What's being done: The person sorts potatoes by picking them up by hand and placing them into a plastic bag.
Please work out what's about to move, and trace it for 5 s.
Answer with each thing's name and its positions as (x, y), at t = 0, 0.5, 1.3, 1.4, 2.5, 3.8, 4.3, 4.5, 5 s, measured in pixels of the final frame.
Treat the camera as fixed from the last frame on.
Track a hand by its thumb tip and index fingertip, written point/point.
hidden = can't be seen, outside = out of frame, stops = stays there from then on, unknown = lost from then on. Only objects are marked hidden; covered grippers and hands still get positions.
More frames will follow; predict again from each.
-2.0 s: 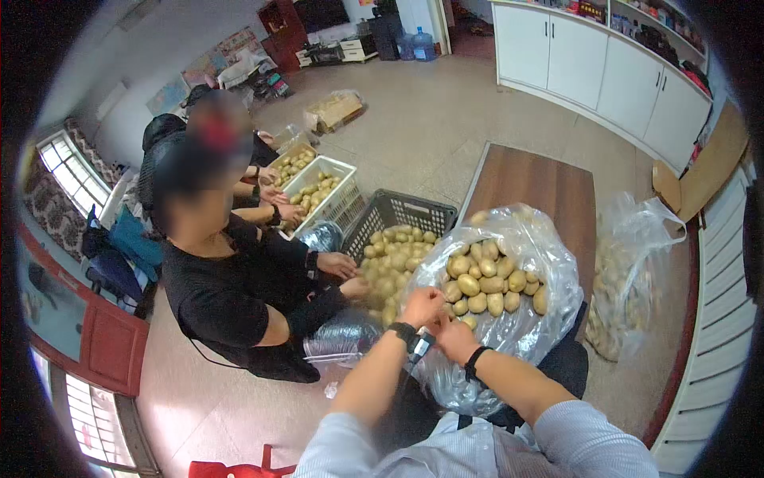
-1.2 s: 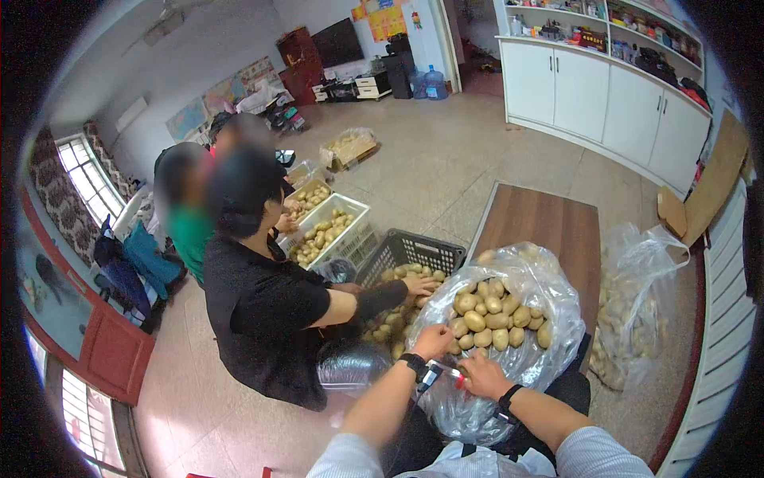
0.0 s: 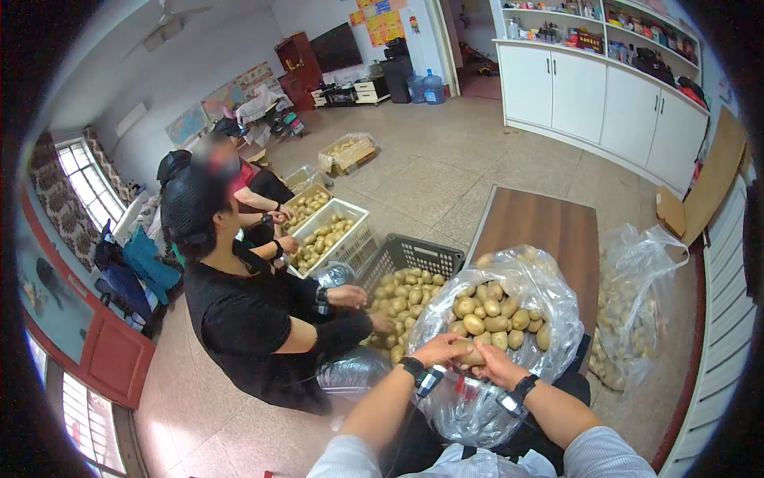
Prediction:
large oblong potato: (469, 354) (467, 351) (406, 323) (401, 325) hidden hidden hidden hidden hidden
yellow potato: hidden hidden (470, 361) (471, 361) (479, 358) (402, 327) (389, 330) stops
left hand: (468, 349)/(467, 343) (468, 346)/(463, 340) (396, 317)/(403, 318) (393, 319)/(400, 320) (432, 331)/(432, 334) (396, 319)/(403, 318) (389, 325)/(392, 323) stops
right hand: (478, 344)/(468, 352) (480, 340)/(471, 353) (478, 369)/(471, 360) (479, 368)/(472, 361) (473, 361)/(481, 355) (496, 353)/(497, 335) (497, 353)/(497, 344) (494, 357)/(495, 347) (495, 362)/(495, 351)

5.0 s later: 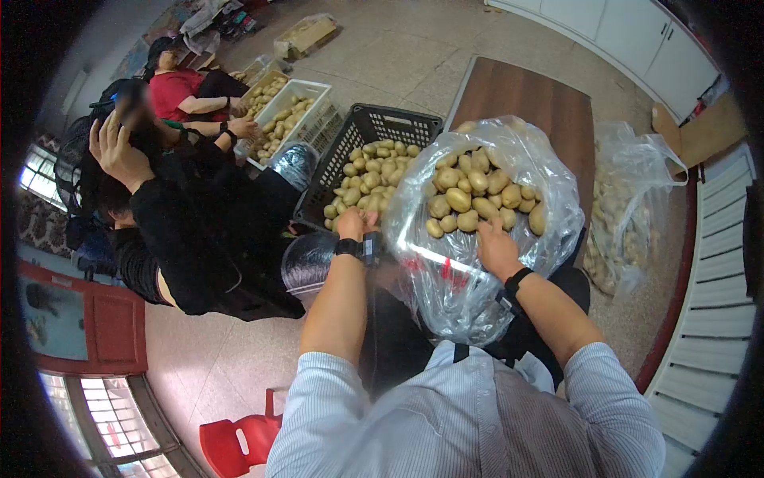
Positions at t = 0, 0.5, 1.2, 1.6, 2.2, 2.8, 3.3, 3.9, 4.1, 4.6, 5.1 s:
long yellow potato: (468, 221) (468, 221) (460, 226) (450, 232) (405, 203) (369, 208) (365, 208) hidden hidden hidden hidden
round pale potato: hidden hidden hidden hidden (467, 220) (476, 228) (479, 233) (475, 242) (470, 241) (458, 238) (440, 239)
left hand: (355, 206)/(359, 206) (394, 192)/(397, 193) (438, 211)/(436, 213) (449, 219)/(448, 223) (393, 192)/(402, 192) (360, 203)/(364, 201) (362, 209)/(361, 207) (406, 205)/(408, 207) (418, 209)/(419, 213) (434, 215)/(431, 219) (445, 220)/(448, 228)
right hand: (486, 246)/(485, 233) (486, 242)/(487, 230) (466, 232)/(464, 224) (461, 226)/(456, 235) (471, 241)/(465, 221) (479, 241)/(477, 233) (481, 243)/(480, 237) (473, 244)/(474, 233) (470, 233)/(467, 236) (453, 246)/(452, 247) (446, 229)/(447, 237)

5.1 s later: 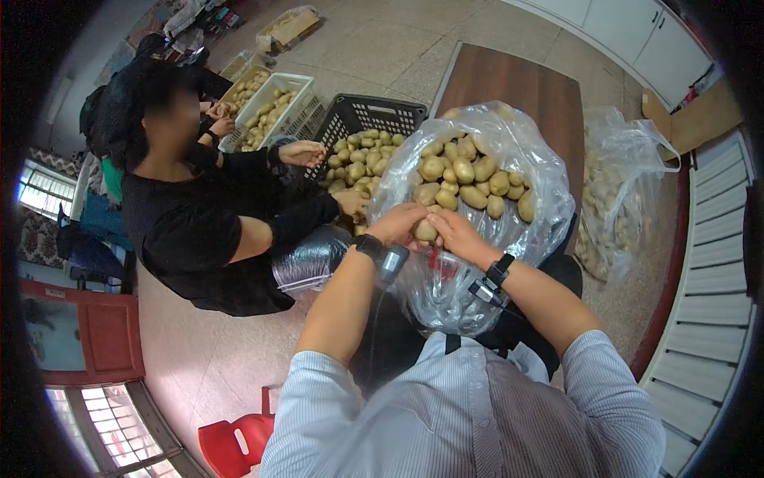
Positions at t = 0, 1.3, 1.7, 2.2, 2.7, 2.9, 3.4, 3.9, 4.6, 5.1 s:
small tan potato: hidden (448, 229) (449, 231) (451, 234) (452, 236) (446, 231) (429, 217) (392, 204) hidden hidden
oval yellow potato: hidden hidden hidden hidden hidden hidden hidden hidden (440, 200) (440, 226)
left hand: (431, 210)/(434, 217) (385, 181)/(392, 176) (560, 473)/(603, 449) outside (425, 187)/(430, 178) (414, 202)/(417, 200) (430, 215)/(430, 207) (398, 206)/(396, 192) (347, 196)/(351, 194) (346, 200)/(350, 198)
right hand: (432, 219)/(433, 227) (456, 239)/(451, 232) (459, 240)/(461, 237) (460, 243)/(458, 236) (454, 249)/(456, 239) (455, 238)/(461, 229) (423, 225)/(433, 212) (431, 229)/(432, 208) (450, 218)/(437, 202) (451, 227)/(445, 219)

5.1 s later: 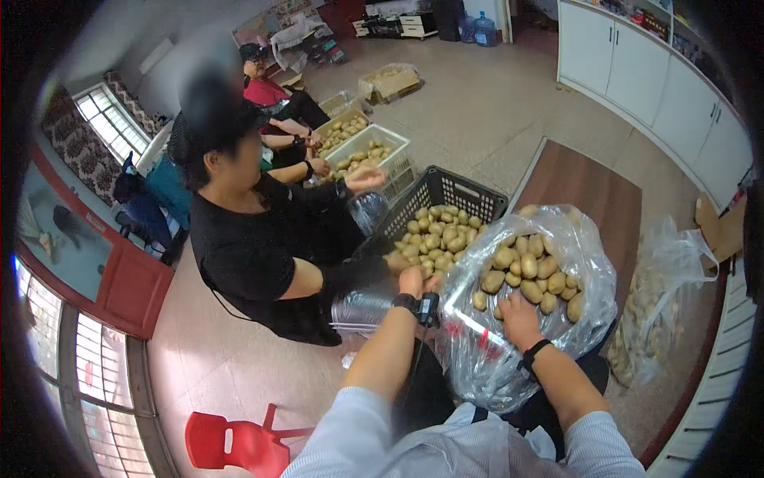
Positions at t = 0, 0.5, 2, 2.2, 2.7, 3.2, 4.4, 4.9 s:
oval yellow potato: (499, 311) (506, 320) (432, 262) (431, 264) (427, 265) (424, 264) hidden hidden
oval tan potato: hidden (553, 300) (553, 300) (544, 296) (545, 306) (533, 322) (536, 317) (475, 264)
left hand: (421, 267)/(425, 266) (453, 270)/(455, 268) (422, 255)/(431, 252) (424, 258)/(431, 255) (424, 259)/(431, 258) (422, 262)/(425, 258) (505, 295)/(501, 294) (453, 254)/(457, 254)
right hand: (508, 314)/(505, 306) (505, 327)/(511, 313) (533, 309)/(538, 287) (530, 314)/(534, 292) (527, 315)/(532, 299) (519, 324)/(523, 311) (510, 291)/(503, 307) (545, 289)/(554, 282)

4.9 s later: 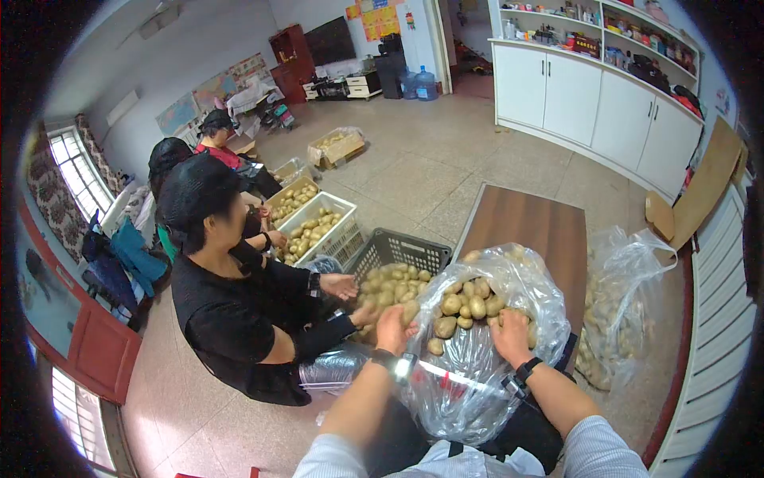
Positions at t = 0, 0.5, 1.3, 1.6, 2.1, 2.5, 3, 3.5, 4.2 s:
oval tan potato: (408, 312) (380, 316) (383, 324) (383, 325) (382, 322) (380, 321) hidden hidden hidden
yellow potato: hidden (506, 315) (507, 316) (498, 324) (490, 340) (481, 345) (478, 348) (471, 353) (470, 346)
left hand: (401, 308)/(406, 307) (380, 315)/(380, 311) (386, 321)/(384, 318) (387, 328)/(384, 324) (388, 325)/(388, 316) (384, 319)/(381, 320) (388, 328)/(381, 330) (388, 318)/(389, 315) (409, 323)/(413, 324)
right hand: (493, 324)/(501, 316) (503, 323)/(514, 312) (501, 326)/(516, 315) (496, 335)/(507, 315) (490, 345)/(493, 333) (489, 350)/(489, 342) (486, 352)/(483, 345) (477, 358)/(471, 352) (468, 353)/(470, 339)

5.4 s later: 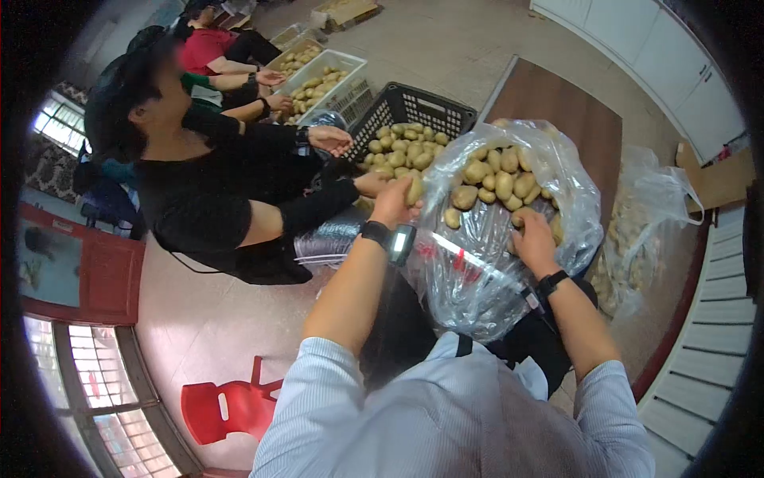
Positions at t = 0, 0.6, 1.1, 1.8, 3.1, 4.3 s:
yellow potato: (413, 189) (391, 189) (390, 192) hidden hidden hidden
small yellow potato: (514, 245) (508, 246) (503, 244) (496, 240) (436, 197) (380, 174)
round yellow potato: hidden (531, 232) (531, 232) (531, 232) (524, 216) hidden
left hand: (409, 177)/(416, 181) (391, 186)/(397, 188) (389, 189)/(393, 194) (397, 181)/(400, 186) (439, 191)/(439, 186) (396, 189)/(391, 191)
right hand: (514, 233)/(521, 218) (514, 248)/(515, 241) (502, 251)/(512, 239) (492, 239)/(499, 240) (512, 218)/(524, 206) (500, 252)/(502, 236)

